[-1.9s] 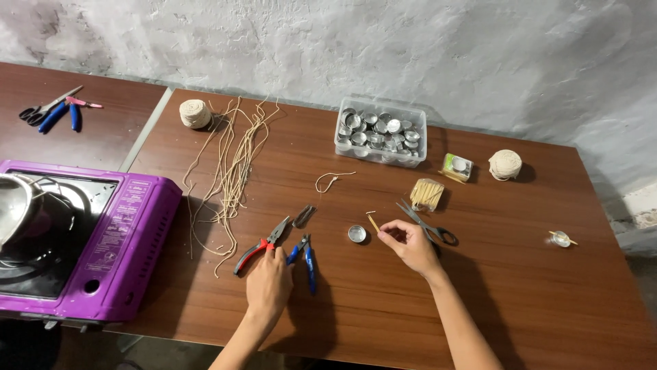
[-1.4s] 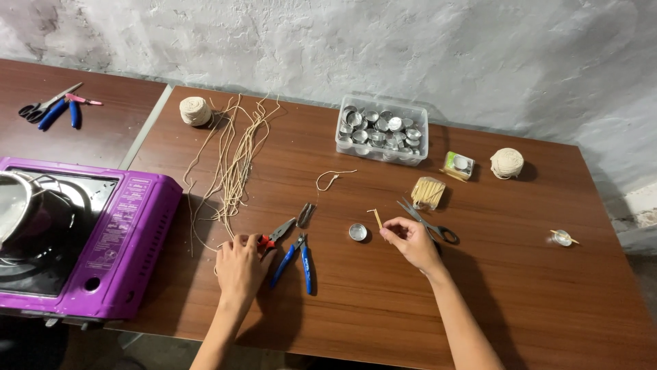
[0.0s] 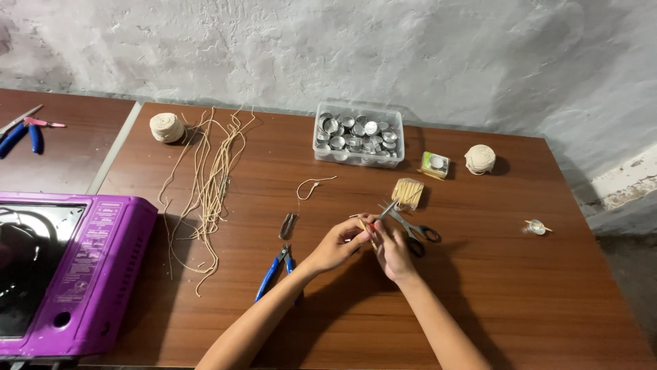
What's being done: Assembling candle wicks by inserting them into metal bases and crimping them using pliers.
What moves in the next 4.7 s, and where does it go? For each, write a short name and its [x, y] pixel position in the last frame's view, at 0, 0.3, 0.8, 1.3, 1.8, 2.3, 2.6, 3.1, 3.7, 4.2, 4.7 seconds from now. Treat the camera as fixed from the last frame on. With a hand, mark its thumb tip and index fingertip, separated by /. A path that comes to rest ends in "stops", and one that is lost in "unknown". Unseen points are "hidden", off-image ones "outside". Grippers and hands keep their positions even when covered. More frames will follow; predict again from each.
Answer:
red and black needle-nose pliers: [375, 225] [398, 215] [375, 233] [361, 256] stops
thin wooden wick-holder sticks: [362, 221] [335, 214] [331, 209] [338, 215] [344, 220] [345, 219] stops
left hand: [370, 232]/[372, 234] [343, 215]/[345, 216] [323, 210]/[322, 205] [330, 215]/[334, 217] [338, 218]/[340, 221] [338, 220]/[340, 221] stops
right hand: [374, 216]/[368, 220] [409, 208]/[395, 207] [373, 249]/[363, 224] [374, 269]/[349, 258] [369, 271]/[350, 259] [362, 282]/[345, 261] [364, 279]/[347, 264] [365, 278]/[349, 263] [358, 278]/[348, 261] [359, 278]/[349, 261] [365, 282]/[353, 264]

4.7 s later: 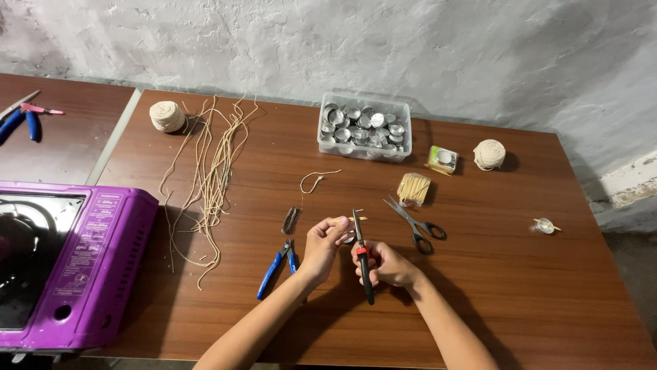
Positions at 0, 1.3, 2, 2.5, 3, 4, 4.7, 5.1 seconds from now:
thin wooden wick-holder sticks: [353, 219] [349, 214] [349, 215] [353, 218] [352, 218] [351, 217] [343, 209] [335, 222]
left hand: [346, 219]/[348, 220] [349, 219]/[344, 208] [348, 216]/[343, 208] [351, 219]/[345, 210] [351, 218]/[346, 210] [350, 217]/[344, 208] [341, 211]/[336, 202] [332, 218]/[329, 214]
right hand: [369, 281]/[356, 261] [378, 276]/[358, 258] [367, 279]/[355, 259] [369, 284]/[355, 262] [370, 290]/[352, 262] [366, 283]/[356, 261] [371, 295]/[346, 261] [383, 284]/[363, 258]

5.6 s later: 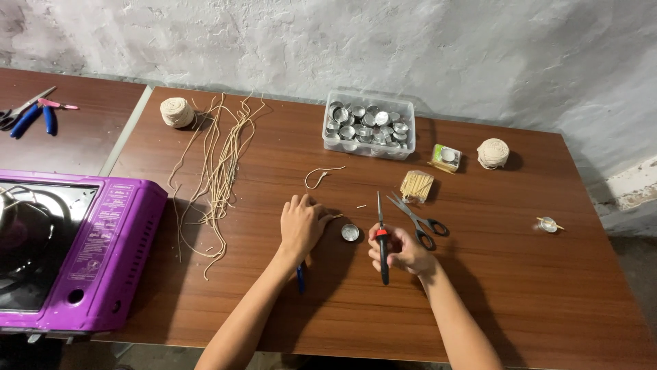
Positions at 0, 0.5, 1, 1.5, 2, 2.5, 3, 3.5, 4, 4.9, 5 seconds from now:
red and black needle-nose pliers: [382, 236] [330, 241] [235, 234] [245, 226] stops
thin wooden wick-holder sticks: [336, 217] [336, 217] [328, 219] [334, 207] [349, 207] [378, 232] [376, 240] [375, 240] [373, 239] [376, 244] [376, 245]
left hand: [330, 218]/[323, 214] [331, 245]/[332, 242] [238, 238]/[231, 234] [260, 226]/[263, 203] [355, 210]/[349, 206] [377, 239]/[377, 234] [373, 246]/[373, 243] [372, 246]/[373, 245] [371, 246]/[373, 244] [334, 203]/[335, 200] [331, 199]/[332, 195]
right hand: [386, 264]/[369, 239] [344, 247]/[342, 224] [336, 221]/[336, 213] [342, 214]/[339, 209] [352, 220]/[351, 211] [383, 237]/[376, 229] [378, 243]/[378, 240] stops

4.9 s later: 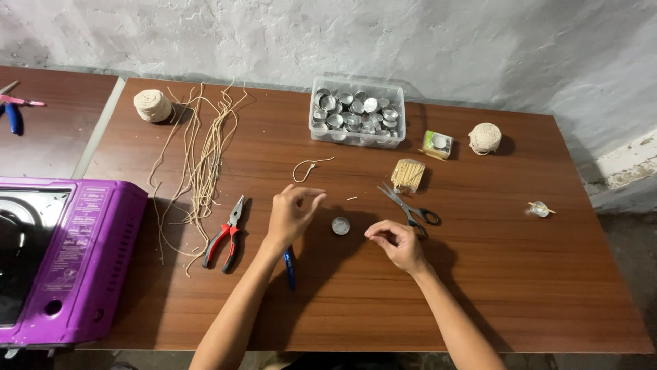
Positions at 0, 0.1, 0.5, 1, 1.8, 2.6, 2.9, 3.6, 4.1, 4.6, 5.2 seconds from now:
thin wooden wick-holder sticks: [368, 238] [367, 239] [365, 240] [377, 232] [366, 227] [353, 228] [350, 223] [333, 206] stops
left hand: [323, 198]/[324, 194] [319, 194]/[321, 190] [317, 193]/[317, 188] [321, 197]/[321, 190] [359, 225]/[357, 220] [354, 223]/[350, 216] [353, 223]/[350, 220] [333, 202]/[329, 202] [337, 202]/[331, 203] [343, 205]/[337, 205] [345, 208]/[341, 205]
right hand: [369, 236]/[368, 236] [368, 235]/[369, 236] [367, 236]/[367, 236] [382, 225]/[381, 226] [372, 234]/[374, 232] [356, 235]/[354, 232] [354, 230]/[353, 227] [353, 202]/[355, 200] [352, 213]/[352, 213] [344, 207]/[344, 207] [345, 215]/[345, 207]

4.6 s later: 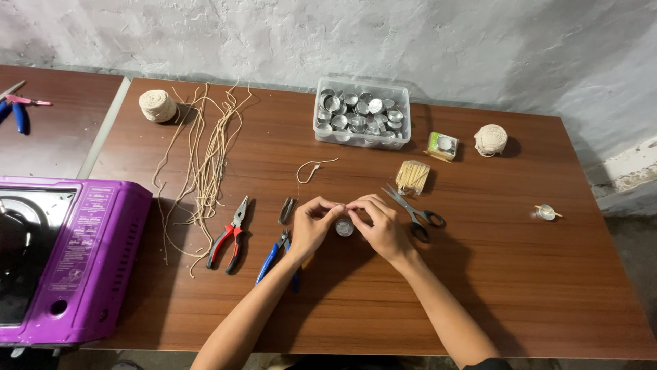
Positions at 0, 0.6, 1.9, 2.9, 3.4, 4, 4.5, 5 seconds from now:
thin wooden wick-holder sticks: [344, 210] [342, 207] [347, 208] [352, 208] [350, 213] [351, 222] stops
left hand: [347, 207]/[342, 207] [349, 209]/[345, 207] [346, 211]/[346, 204] [349, 209]/[352, 203] [351, 210]/[353, 201] [351, 213]/[350, 210] [356, 220]/[352, 219] [355, 220]/[352, 216]
right hand: [349, 209]/[348, 209] [349, 217]/[349, 209] [344, 221]/[350, 211] [354, 218]/[353, 211] [353, 222]/[352, 216] [352, 222]/[350, 221] [352, 229]/[354, 229] [354, 229]/[355, 229]

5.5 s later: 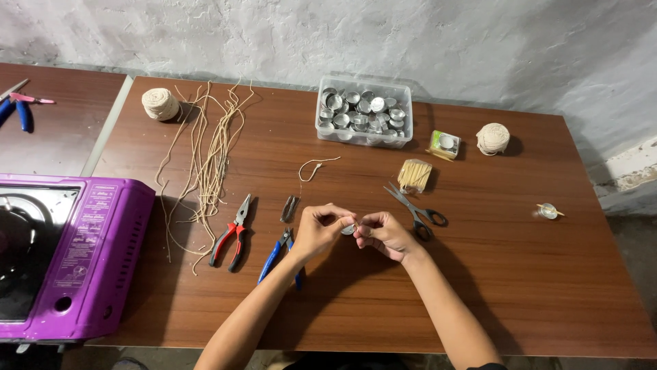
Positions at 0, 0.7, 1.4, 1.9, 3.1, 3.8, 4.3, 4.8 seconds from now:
left hand: [359, 221]/[356, 215] [357, 222]/[354, 218] [356, 222]/[352, 217] [355, 222]/[352, 218] [339, 214]/[347, 215] [344, 221]/[345, 216] [336, 227]/[328, 215] [334, 229]/[329, 218]

